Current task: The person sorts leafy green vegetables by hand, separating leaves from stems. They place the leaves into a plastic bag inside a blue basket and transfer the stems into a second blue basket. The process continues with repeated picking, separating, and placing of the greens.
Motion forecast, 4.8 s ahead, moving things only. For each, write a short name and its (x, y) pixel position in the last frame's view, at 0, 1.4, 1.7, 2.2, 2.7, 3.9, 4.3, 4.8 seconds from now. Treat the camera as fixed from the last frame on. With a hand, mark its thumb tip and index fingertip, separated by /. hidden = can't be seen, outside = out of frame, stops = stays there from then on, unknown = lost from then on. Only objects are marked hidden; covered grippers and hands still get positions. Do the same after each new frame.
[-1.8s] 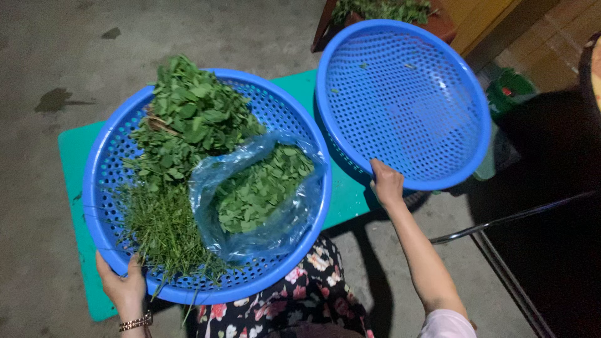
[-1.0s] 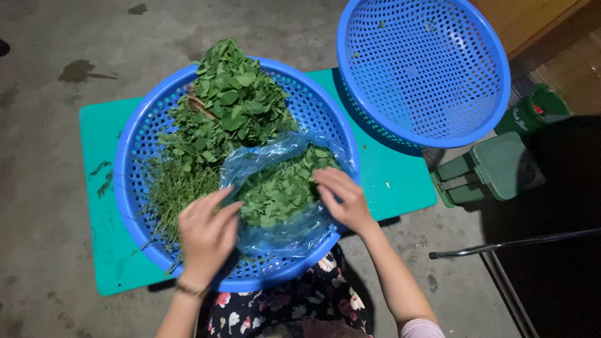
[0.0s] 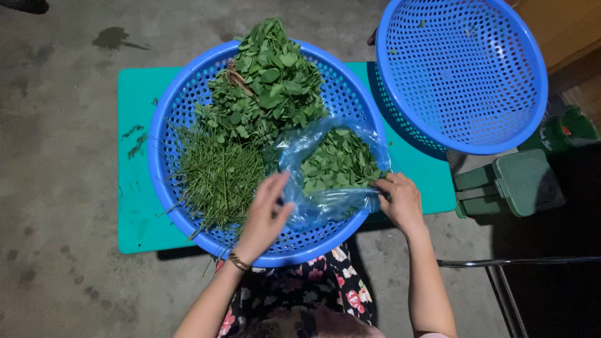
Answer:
small leafy sprig: hidden hidden hidden (262, 208) (261, 208) (332, 179) (323, 183) (311, 179)
left hand: (290, 208)/(285, 178) (252, 231)/(240, 219) (241, 223)/(240, 209) (256, 205)/(259, 190) (247, 207)/(249, 201) (329, 175)/(332, 167) (316, 180)/(315, 177) (298, 174)/(294, 176)
right hand: (378, 197)/(374, 184) (283, 220)/(278, 206) (284, 222)/(276, 213) (291, 242)/(291, 238) (302, 229)/(302, 215) (337, 183)/(341, 180) (320, 187)/(325, 175) (326, 187)/(326, 183)

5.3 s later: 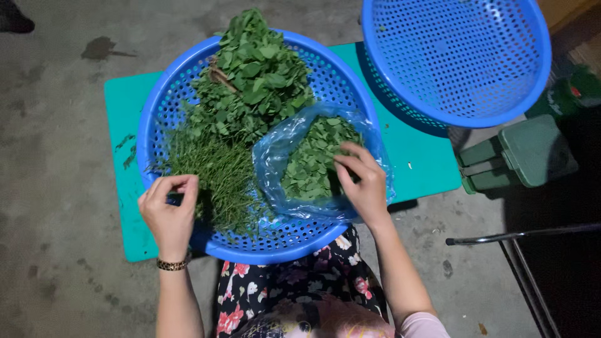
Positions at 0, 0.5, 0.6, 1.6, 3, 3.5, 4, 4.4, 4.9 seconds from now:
small leafy sprig: hidden hidden hidden (258, 209) (330, 165) (317, 166) (316, 166) (313, 169) (299, 193)
left hand: (194, 178)/(190, 181) (220, 204)/(214, 193) (242, 212)/(241, 204) (252, 224)/(257, 215) (262, 175)/(264, 169) (285, 177)/(286, 166) (309, 168)/(308, 162) (306, 168)/(304, 164) (295, 188)/(293, 186)
right hand: (338, 164)/(336, 156) (284, 215)/(278, 205) (282, 215)/(274, 201) (277, 212)/(268, 208) (336, 167)/(333, 161) (330, 170)/(324, 161) (346, 156)/(331, 148) (320, 168)/(318, 164) (307, 189)/(304, 186)

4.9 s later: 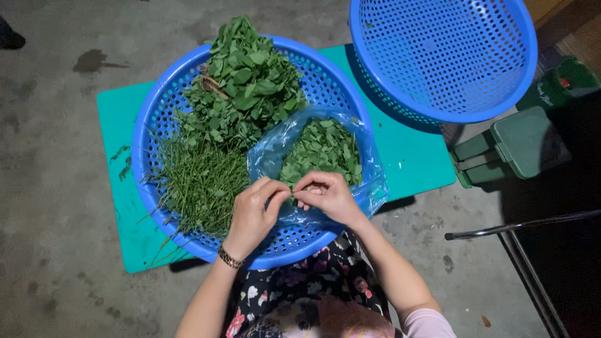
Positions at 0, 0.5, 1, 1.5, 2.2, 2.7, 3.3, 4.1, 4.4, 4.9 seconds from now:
bundle of leafy greens: (242, 84) (242, 84) (250, 84) (258, 92) (261, 95) (259, 96) (255, 99) (259, 95) (257, 94) (242, 91)
brown straw tie: (212, 85) (212, 85) (212, 85) (244, 108) (249, 108) (244, 113) (239, 113) (213, 120) (212, 132) (205, 195)
left hand: (286, 192)/(284, 190) (224, 188)/(220, 175) (226, 109)/(197, 77) (255, 153)/(248, 125) (260, 161)/(256, 144) (258, 164)/(255, 139) (264, 168)/(259, 143) (219, 102)/(199, 94) (195, 111)/(192, 114) (213, 128)/(208, 111)
right hand: (299, 192)/(296, 189) (307, 184)/(305, 176) (300, 221)/(290, 206) (276, 132)/(270, 124) (259, 121)/(266, 112) (261, 119)/(267, 114) (271, 101)/(268, 92) (255, 130)/(254, 117) (251, 132)/(257, 125) (243, 179)/(241, 171)

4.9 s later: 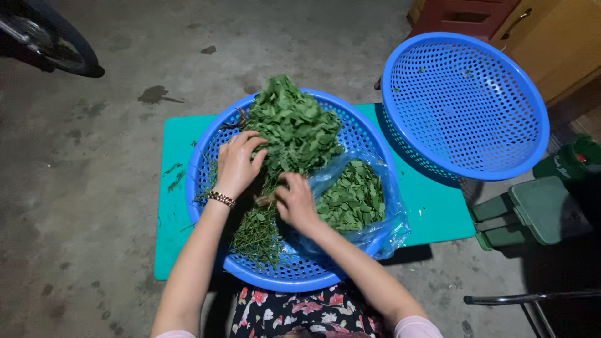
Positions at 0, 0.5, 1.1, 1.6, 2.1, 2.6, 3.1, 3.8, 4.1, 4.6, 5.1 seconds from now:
brown straw tie: (266, 199) (262, 196) (271, 175) stops
long leafy branch: hidden hidden hidden hidden (294, 154) (293, 117) (256, 74) (317, 151) (326, 165) (299, 153) (314, 165)
left hand: (264, 154)/(262, 141) (252, 158)/(249, 145) (280, 185)/(280, 179) (263, 161)/(256, 158) (289, 168)/(286, 166) (262, 146)/(269, 148) (249, 125)/(253, 128) (306, 188)/(301, 190) (302, 193)/(297, 193) (287, 188)/(289, 188) (300, 194)/(299, 196)
right hand: (280, 202)/(280, 194) (280, 218)/(273, 206) (302, 231)/(300, 222) (315, 237)/(313, 230) (321, 238)/(319, 230) (333, 235)/(331, 229) (333, 233)/(331, 226) (317, 196)/(318, 187) (334, 206)/(333, 201) (366, 214)/(367, 208) (361, 211)/(362, 201)

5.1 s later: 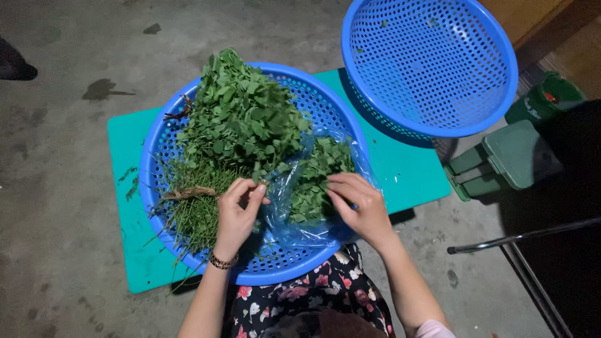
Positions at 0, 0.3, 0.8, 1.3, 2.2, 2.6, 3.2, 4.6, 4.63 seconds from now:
long leafy branch: (273, 152) (290, 159) (267, 175) (223, 156) (290, 223) (282, 210) (255, 212) (264, 235) (264, 235)
left hand: (263, 186)/(263, 189) (269, 197)/(266, 198) (226, 204)/(224, 199) (188, 194)/(181, 189) (263, 207)/(263, 208) (260, 184)/(259, 187) (227, 183)/(230, 194) (237, 197)/(242, 208) (237, 197)/(242, 208)
right hand: (329, 194)/(329, 184) (282, 191)/(283, 183) (319, 198)/(326, 193) (355, 173)/(354, 171) (270, 202)/(267, 195) (287, 200)/(285, 194) (319, 173)/(321, 169) (301, 172)/(289, 159) (301, 169)/(287, 154)

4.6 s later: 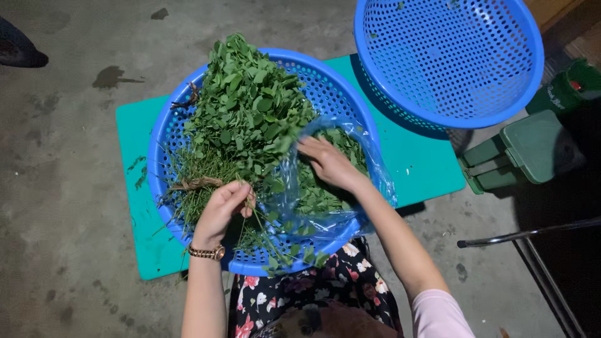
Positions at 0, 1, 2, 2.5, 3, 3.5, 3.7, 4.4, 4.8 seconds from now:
long leafy branch: (272, 225) (269, 191) (261, 186) (249, 184) (254, 189) (214, 195) hidden hidden hidden
left hand: (245, 186)/(250, 197) (222, 163)/(229, 169) (218, 163)/(226, 168) (201, 166)/(210, 170) (218, 172)/(226, 174) (210, 190)/(207, 192) (228, 196)/(210, 195) (247, 166)/(247, 156) (217, 154)/(212, 147)
right hand: (311, 159)/(297, 143) (311, 198)/(321, 203) (304, 202)/(308, 201) (335, 166)/(332, 156) (286, 210)/(299, 221) (348, 161)/(347, 160) (327, 170)/(331, 149) (330, 176)/(329, 169) (328, 181)/(327, 174)

